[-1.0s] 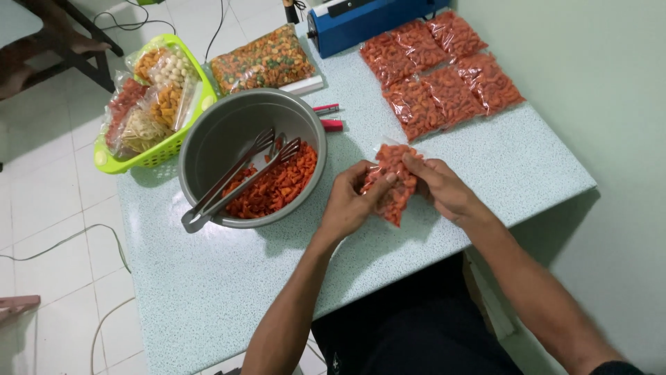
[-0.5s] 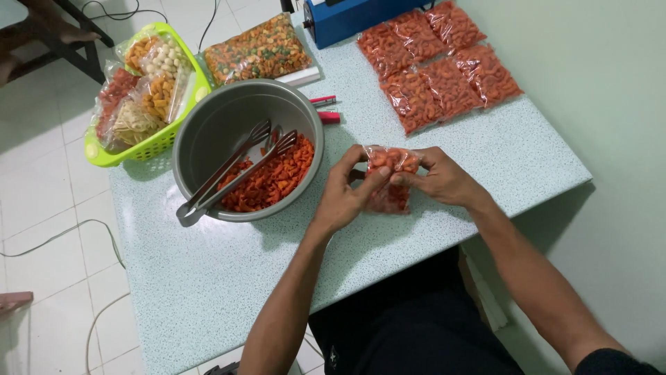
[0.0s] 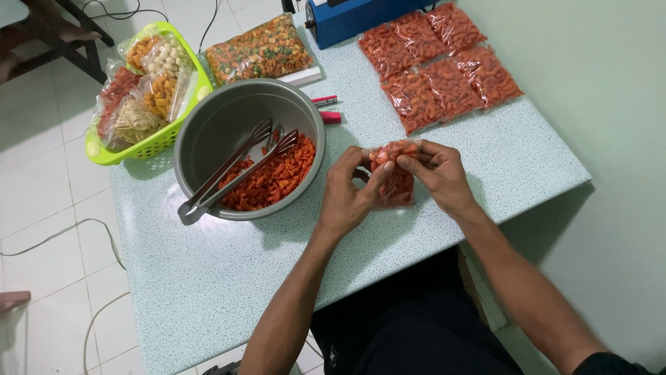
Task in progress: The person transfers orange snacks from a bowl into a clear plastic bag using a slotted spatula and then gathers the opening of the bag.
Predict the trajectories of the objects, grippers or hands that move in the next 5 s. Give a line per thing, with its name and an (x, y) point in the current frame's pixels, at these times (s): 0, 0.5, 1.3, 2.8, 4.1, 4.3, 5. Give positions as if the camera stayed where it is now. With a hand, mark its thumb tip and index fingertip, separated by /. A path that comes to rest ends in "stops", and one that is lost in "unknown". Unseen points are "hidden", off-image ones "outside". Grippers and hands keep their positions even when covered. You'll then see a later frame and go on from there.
small clear plastic bag of orange snacks: (392, 175) (399, 172) (405, 165) (394, 192) (398, 185) stops
left hand: (388, 167)/(381, 156) (400, 175)/(375, 166) (401, 174)/(377, 160) (388, 185)/(383, 147) (395, 174)/(376, 140) (386, 164)/(377, 141) (405, 189)/(394, 164)
right hand: (398, 159)/(394, 149) (411, 137)/(401, 144) (406, 146)/(403, 144) (407, 155)/(397, 145) (412, 163)/(404, 161) (420, 156)/(411, 159) (421, 164)/(414, 150)

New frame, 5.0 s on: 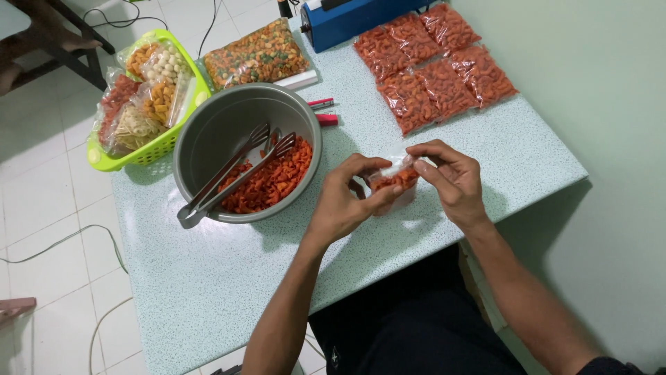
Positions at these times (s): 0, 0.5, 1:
left hand: (400, 189)/(389, 164) (395, 197)/(378, 170) (394, 189)/(373, 166)
right hand: (415, 164)/(408, 150) (395, 177)/(386, 162) (387, 159)/(375, 153)

